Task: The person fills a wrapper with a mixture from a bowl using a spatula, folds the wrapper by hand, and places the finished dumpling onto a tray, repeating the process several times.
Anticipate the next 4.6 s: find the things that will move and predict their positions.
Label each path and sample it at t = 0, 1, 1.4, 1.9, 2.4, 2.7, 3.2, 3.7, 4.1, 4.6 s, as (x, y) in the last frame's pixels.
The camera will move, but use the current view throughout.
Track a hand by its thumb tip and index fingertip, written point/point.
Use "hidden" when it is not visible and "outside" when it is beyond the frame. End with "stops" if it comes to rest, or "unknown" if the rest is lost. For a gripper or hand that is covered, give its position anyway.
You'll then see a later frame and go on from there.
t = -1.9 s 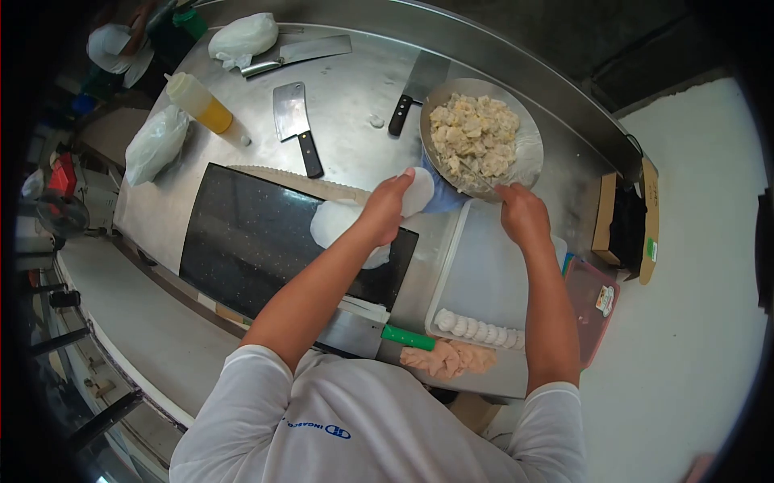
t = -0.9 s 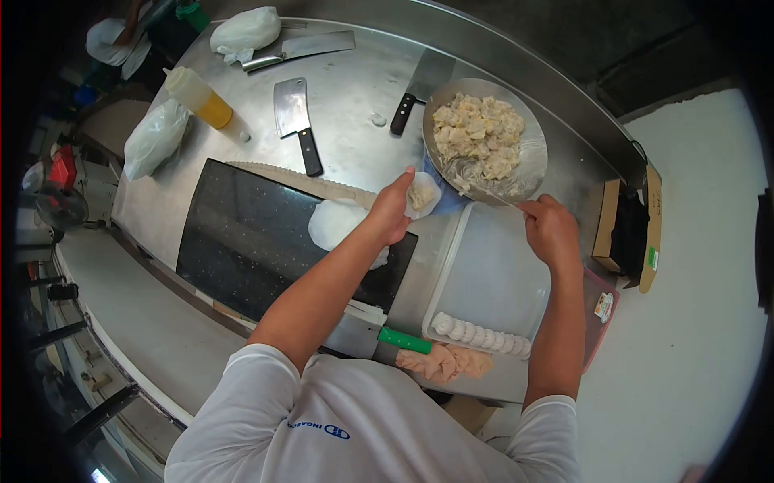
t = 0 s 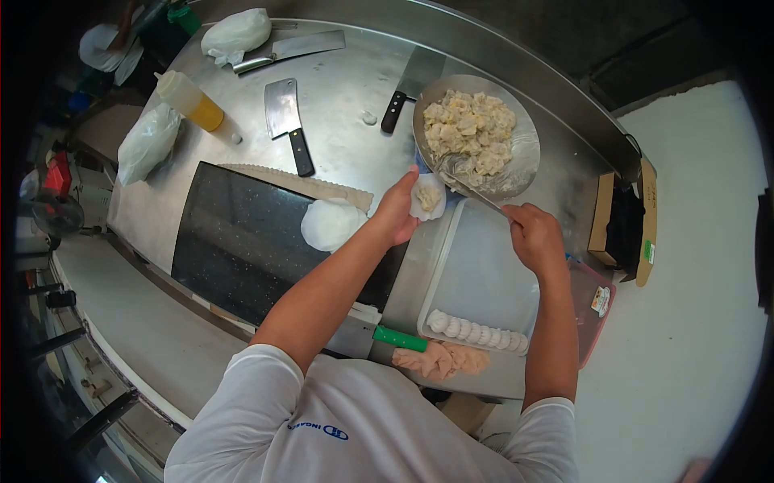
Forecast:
white dumpling wrapper: (427, 197) (426, 222) (426, 220) (427, 209) (423, 209) (427, 208) (423, 205) (420, 227) (414, 227) (417, 281)
narrow metal spatula: (478, 197) (470, 248) (481, 246) (459, 248) (466, 232) (456, 239) (503, 196) (471, 252) (493, 194) (482, 210)
left hand: (414, 162)/(434, 173) (425, 186)/(444, 202) (416, 177)/(441, 194) (431, 182)/(424, 190) (420, 168)/(428, 184) (428, 178)/(431, 191) (394, 160)/(436, 180) (394, 179)/(434, 205) (383, 186)/(424, 199) (348, 270)/(430, 254)
right hand: (520, 217)/(510, 207) (512, 274)/(502, 260) (505, 278)/(503, 265) (493, 277)/(487, 264) (504, 271)/(501, 257) (488, 273)/(485, 259) (531, 229)/(527, 218) (515, 270)/(508, 259) (526, 216)/(526, 211) (440, 284)/(459, 279)

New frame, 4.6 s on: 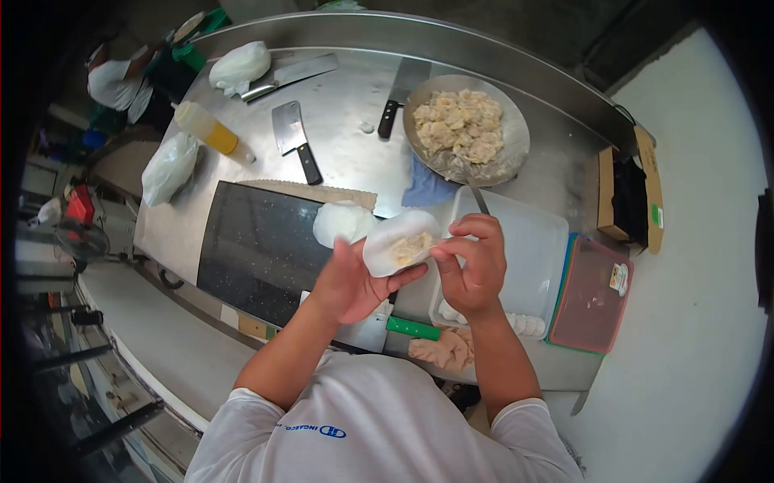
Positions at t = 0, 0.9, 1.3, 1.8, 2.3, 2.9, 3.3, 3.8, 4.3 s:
white dumpling wrapper: (402, 244) (405, 357) (404, 346) (407, 337) (420, 335) (439, 337) (444, 331) (442, 297) (446, 305)
left hand: (334, 231)/(414, 222) (439, 363)/(434, 324) (435, 355)/(437, 327) (432, 356)/(433, 322) (433, 355)/(435, 320) (440, 342)/(441, 319) (444, 342)/(449, 315) (431, 306)/(444, 265) (431, 309)/(447, 270)
right hand: (426, 248)/(441, 240) (436, 351)/(456, 342) (437, 342)/(450, 335) (441, 339)/(448, 336) (444, 335)/(452, 331) (448, 332)/(455, 330) (449, 334)/(458, 331) (445, 315)/(458, 298) (440, 321)/(448, 293)

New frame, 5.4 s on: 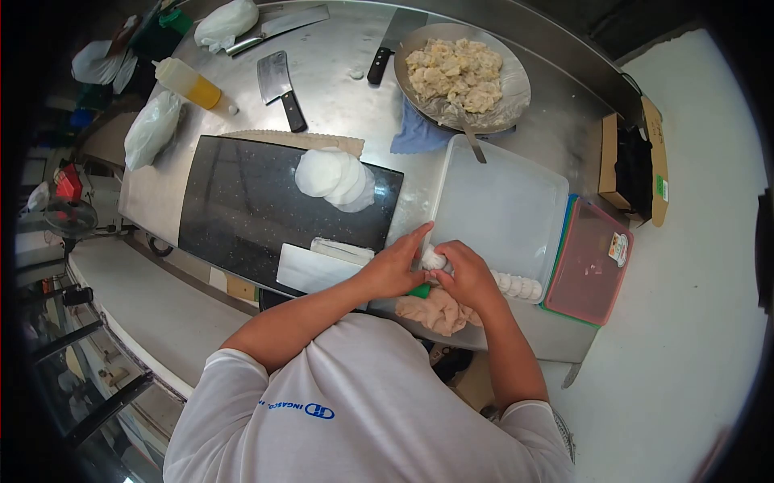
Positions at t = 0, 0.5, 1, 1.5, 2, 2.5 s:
left hand: (426, 276)/(430, 220) (423, 272)/(431, 220) (440, 288)/(461, 259) (455, 288)/(480, 263) (466, 286)/(490, 269) (330, 320)/(330, 314)
right hand: (437, 268)/(439, 248) (449, 278)/(429, 254) (488, 294)/(504, 259) (500, 298)/(519, 266) (490, 295)/(501, 274) (361, 209)/(373, 194)

